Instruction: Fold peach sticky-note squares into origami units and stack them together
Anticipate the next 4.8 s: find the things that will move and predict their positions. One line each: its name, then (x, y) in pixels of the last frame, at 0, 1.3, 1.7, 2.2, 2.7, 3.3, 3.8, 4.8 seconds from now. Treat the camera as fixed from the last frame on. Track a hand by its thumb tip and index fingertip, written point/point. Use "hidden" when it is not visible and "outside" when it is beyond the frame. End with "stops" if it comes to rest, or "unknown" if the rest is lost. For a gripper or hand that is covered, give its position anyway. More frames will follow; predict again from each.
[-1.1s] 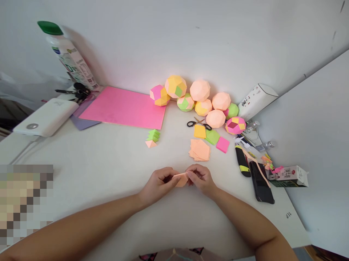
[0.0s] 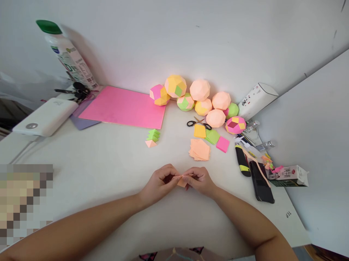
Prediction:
peach sticky-note paper: (182, 181) (182, 183) (182, 179) (181, 176) (180, 178) (182, 175) stops
left hand: (180, 176)/(179, 182) (180, 179)/(177, 184) (177, 176)/(173, 181) (174, 171)/(172, 177) (175, 169)/(179, 174) (178, 177)/(183, 171) (178, 172)/(178, 165) (180, 176)/(175, 170)
right hand: (184, 178)/(183, 180) (183, 181)/(184, 182) (192, 168)/(193, 171) (190, 169)/(191, 173) (188, 170)/(189, 171) (187, 172)/(186, 168) (184, 178)/(182, 174) (185, 175)/(190, 179)

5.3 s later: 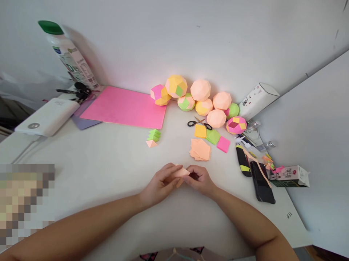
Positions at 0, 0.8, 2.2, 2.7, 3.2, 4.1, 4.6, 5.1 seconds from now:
left hand: (178, 178)/(185, 166) (178, 177)/(185, 168) (181, 177)/(188, 178) (180, 178)/(187, 180) (181, 178)/(185, 183) (181, 175)/(183, 177) (181, 176)/(184, 179) (177, 175)/(176, 182)
right hand: (184, 178)/(187, 180) (187, 177)/(192, 180) (186, 174)/(188, 173) (187, 175)/(189, 173) (188, 173)/(190, 174) (186, 175)/(185, 175) (185, 177)/(184, 177) (184, 176)/(185, 177)

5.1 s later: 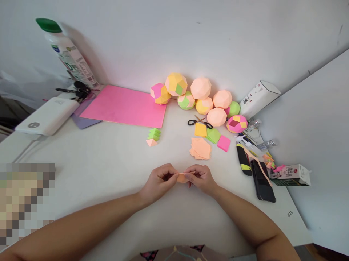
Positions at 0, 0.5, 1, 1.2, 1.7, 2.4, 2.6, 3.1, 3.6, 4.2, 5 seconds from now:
left hand: (177, 174)/(177, 180) (179, 176)/(177, 181) (179, 177)/(177, 181) (177, 176)/(175, 180) (178, 177)/(176, 181) (178, 177)/(175, 180) (179, 174)/(176, 178) (176, 171)/(174, 174) (178, 171)/(177, 179) (182, 178)/(180, 175) (181, 178)/(188, 172)
right hand: (185, 175)/(185, 176) (183, 178)/(183, 179) (184, 177)/(183, 178) (185, 174)/(186, 176) (186, 176)/(188, 177) (192, 170)/(194, 172) (188, 172)/(189, 171) (191, 168)/(192, 170) (186, 172)/(188, 173) (183, 178)/(188, 180) (185, 177)/(188, 178)

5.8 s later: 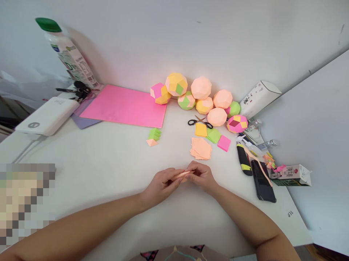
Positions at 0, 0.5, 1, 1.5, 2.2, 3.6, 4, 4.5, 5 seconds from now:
left hand: (180, 178)/(188, 172) (181, 178)/(189, 173) (181, 178)/(189, 176) (182, 179)/(186, 176) (182, 176)/(183, 172) (181, 173)/(178, 178) (182, 174)/(181, 178) (181, 174)/(179, 178) (180, 172)/(176, 177)

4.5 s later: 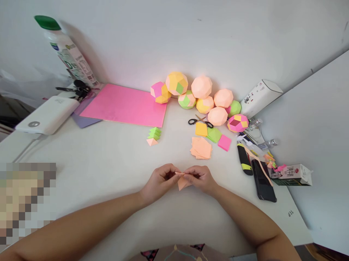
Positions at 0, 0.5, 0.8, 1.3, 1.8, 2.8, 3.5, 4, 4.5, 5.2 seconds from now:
left hand: (182, 173)/(180, 178) (180, 172)/(177, 177) (178, 172)/(176, 176) (179, 173)/(177, 178) (179, 175)/(177, 179) (176, 173)/(171, 179) (178, 175)/(175, 178) (175, 164)/(174, 170) (177, 165)/(176, 164) (180, 175)/(183, 169)
right hand: (185, 176)/(183, 178) (185, 176)/(184, 178) (185, 175)/(184, 177) (184, 176)/(184, 178) (184, 177)/(184, 179) (189, 175)/(191, 177) (187, 176)/(190, 179) (189, 171)/(191, 173) (190, 170)/(188, 171) (186, 175)/(184, 172)

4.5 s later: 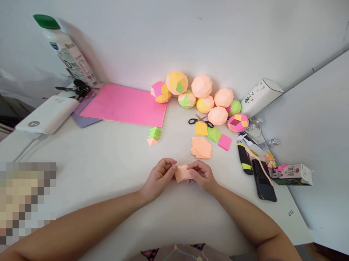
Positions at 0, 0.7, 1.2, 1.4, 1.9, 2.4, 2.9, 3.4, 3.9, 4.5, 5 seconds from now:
peach sticky-note paper: (183, 173) (181, 177) (181, 178) (181, 178) (182, 178) (183, 177) (182, 180) stops
left hand: (177, 165)/(176, 164) (180, 175)/(183, 168) (180, 174)/(183, 168) (180, 174)/(183, 168) (182, 176)/(183, 169) (181, 175)/(182, 171) (180, 175)/(185, 173) (181, 174)/(184, 176) (180, 175)/(185, 175) stops
right hand: (190, 170)/(189, 171) (186, 174)/(184, 172) (186, 175)/(184, 172) (186, 175)/(184, 172) (185, 175)/(183, 172) (185, 175)/(181, 173) (185, 175)/(181, 174) (184, 177)/(183, 175) (185, 176)/(181, 176) (185, 176)/(182, 177) (184, 176)/(184, 177)

